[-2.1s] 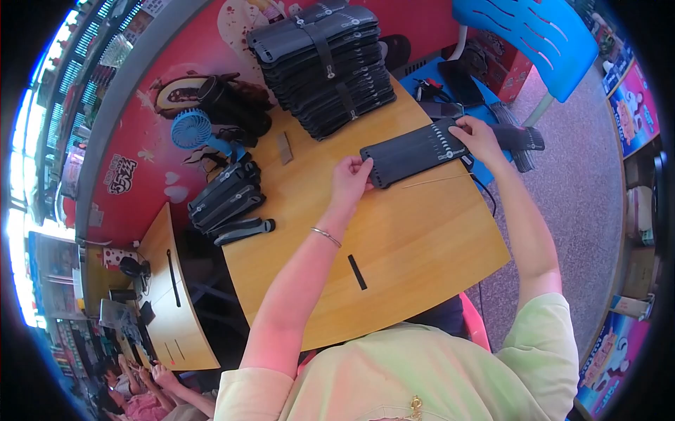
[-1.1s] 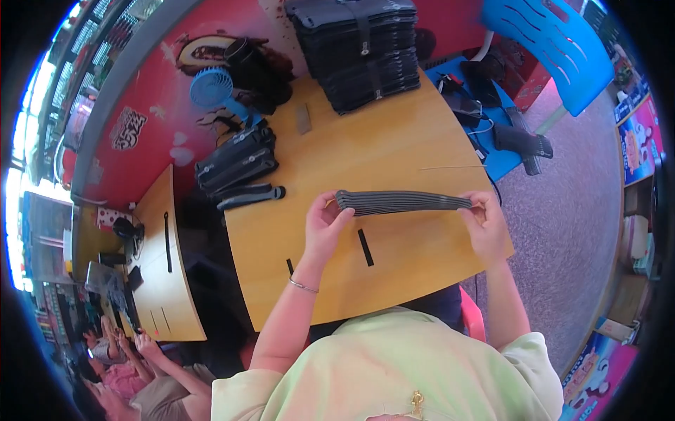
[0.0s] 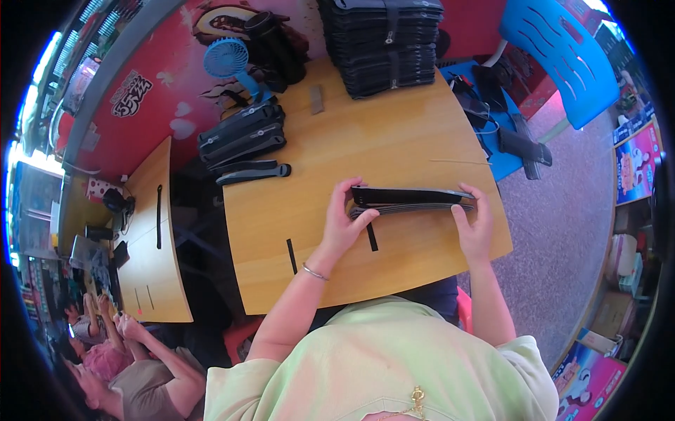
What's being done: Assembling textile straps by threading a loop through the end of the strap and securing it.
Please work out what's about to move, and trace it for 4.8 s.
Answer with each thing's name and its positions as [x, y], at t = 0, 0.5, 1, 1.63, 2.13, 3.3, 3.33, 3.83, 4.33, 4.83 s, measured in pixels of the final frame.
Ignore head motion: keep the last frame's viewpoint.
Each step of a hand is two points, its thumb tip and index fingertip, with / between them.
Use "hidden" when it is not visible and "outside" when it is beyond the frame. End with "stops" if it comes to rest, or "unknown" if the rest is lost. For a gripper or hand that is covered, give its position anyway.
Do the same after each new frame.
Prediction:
wide fanned stack of dark gray straps: [409, 199] [412, 203] [412, 201] [411, 202] [408, 205] [405, 210] [405, 210] [405, 207] [405, 203] [399, 209]
left hand: [377, 205]/[361, 177] [383, 216]/[369, 189] [379, 215]/[368, 199] [369, 206]/[356, 171] [365, 209]/[365, 193] [360, 200]/[358, 191] [359, 200]/[357, 190] [357, 198]/[348, 179] [353, 197]/[350, 185] [351, 195]/[352, 188]
right hand: [456, 204]/[467, 185] [456, 203]/[469, 182] [455, 199]/[466, 178] [460, 190]/[468, 173] [455, 193]/[463, 176] [450, 196]/[463, 173] [450, 196]/[463, 173] [449, 197]/[464, 173] [451, 197]/[453, 188] [450, 192]/[451, 188]

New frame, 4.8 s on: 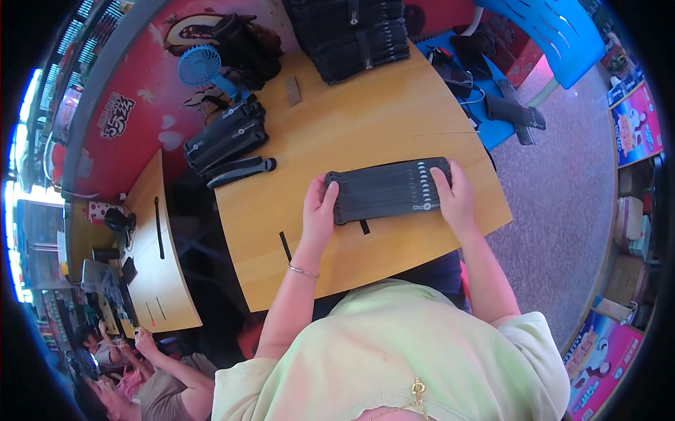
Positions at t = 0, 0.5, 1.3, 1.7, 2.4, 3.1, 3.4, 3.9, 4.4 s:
wide fanned stack of dark gray straps: [386, 189] [385, 188] [407, 102] stops
narrow bunch of dark gray straps: [242, 172] [242, 172] [242, 172] [242, 172] [242, 172] [242, 172] [249, 177] stops
left hand: [337, 181]/[338, 174] [339, 181]/[338, 175] [373, 108]/[364, 108] [375, 107]/[362, 103] [355, 106]/[353, 105] [250, 181]/[232, 170] [257, 181]/[238, 171] [258, 176]/[246, 176] [254, 180]/[251, 181]
right hand: [437, 166]/[439, 162] [434, 161]/[437, 161] [441, 84]/[451, 78] [445, 86]/[456, 77] [403, 173]/[405, 173] [404, 173]/[408, 173] [402, 175]/[406, 174] stops

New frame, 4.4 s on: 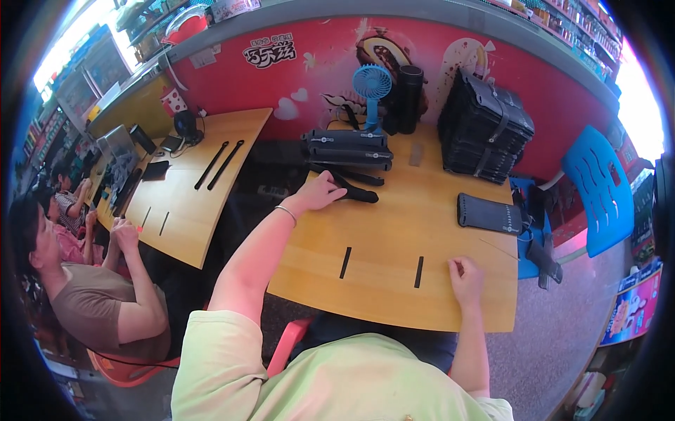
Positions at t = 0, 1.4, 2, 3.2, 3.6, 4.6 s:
narrow bunch of dark gray straps: [344, 191] [348, 194] [347, 197] [350, 206] [355, 213] [362, 207]
few loose black straps: hidden [367, 186] [365, 185] [356, 182] [356, 180] [351, 171]
left hand: [347, 191]/[339, 190] [362, 198]/[356, 188] [369, 198]/[358, 188] [370, 208]/[361, 202] [371, 216]/[360, 210] [377, 212]/[370, 201]

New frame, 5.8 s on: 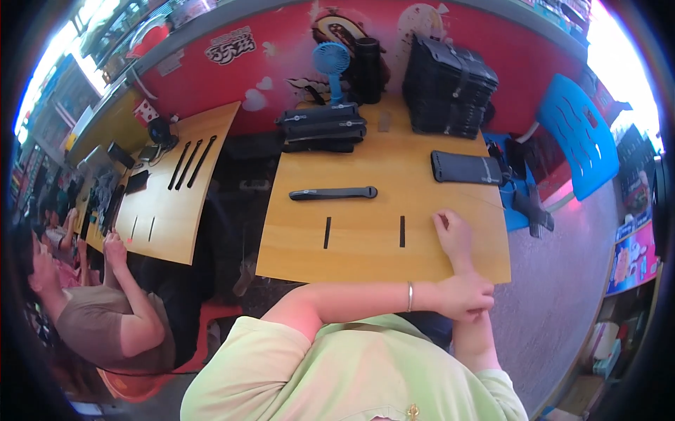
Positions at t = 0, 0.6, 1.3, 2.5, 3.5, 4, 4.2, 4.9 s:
narrow bunch of dark gray straps: [333, 193] [333, 193] [333, 193] [333, 193] [336, 190] [329, 212] [306, 211] [294, 192]
left hand: [479, 312]/[482, 306] [467, 330]/[481, 322] [462, 305]/[470, 292] [436, 325]/[461, 309] [340, 206]/[345, 186] [319, 218]/[325, 204] [303, 220]/[306, 203] [301, 204]/[294, 193]

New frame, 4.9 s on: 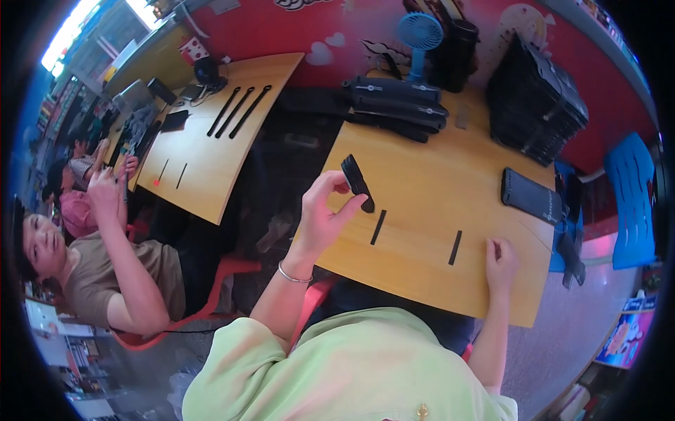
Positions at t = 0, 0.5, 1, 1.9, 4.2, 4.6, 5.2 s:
narrow bunch of dark gray straps: [358, 182] [333, 191] [340, 176] [408, 233] [388, 179] [387, 176] [364, 181]
thin wooden stick tool: [534, 235] [534, 235] [526, 249] hidden hidden hidden [421, 233]
left hand: [362, 195]/[357, 181] [332, 181]/[329, 171] [344, 187]/[338, 171] [417, 242]/[429, 226] [399, 215]/[413, 198] [413, 220]/[422, 195] [402, 216]/[402, 188]
right hand: [493, 240]/[495, 242] [533, 239]/[541, 228] [523, 257]/[525, 246] [436, 264]/[445, 239] unknown

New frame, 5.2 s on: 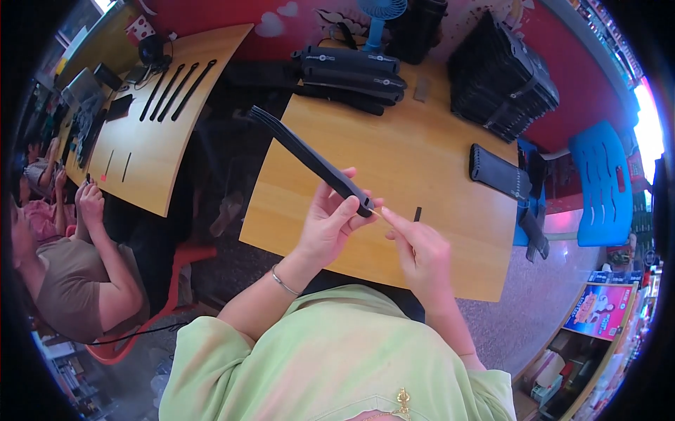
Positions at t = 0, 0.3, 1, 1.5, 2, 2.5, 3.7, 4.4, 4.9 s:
narrow bunch of dark gray straps: [312, 160] [308, 161] [289, 175] [277, 198] [274, 194] [275, 186] [309, 160] [321, 146] [329, 145]
thin wooden stick tool: [379, 215] [378, 214] [378, 209] [371, 212] [373, 210] [370, 207] [372, 196] [371, 193] [367, 202]
left hand: [356, 198]/[355, 166] [357, 198]/[352, 169] [363, 199]/[347, 170] [359, 200]/[343, 174] [361, 201]/[344, 171] [359, 195]/[343, 166] [367, 205]/[358, 176] [371, 200]/[357, 163] [371, 210]/[362, 166]
right hand: [399, 231]/[389, 207] [398, 231]/[389, 207] [396, 226]/[391, 204] [381, 224]/[374, 214] [383, 219]/[378, 212] [380, 215]/[374, 214] [382, 209]/[380, 191] [382, 209]/[384, 197] [384, 215]/[381, 204]

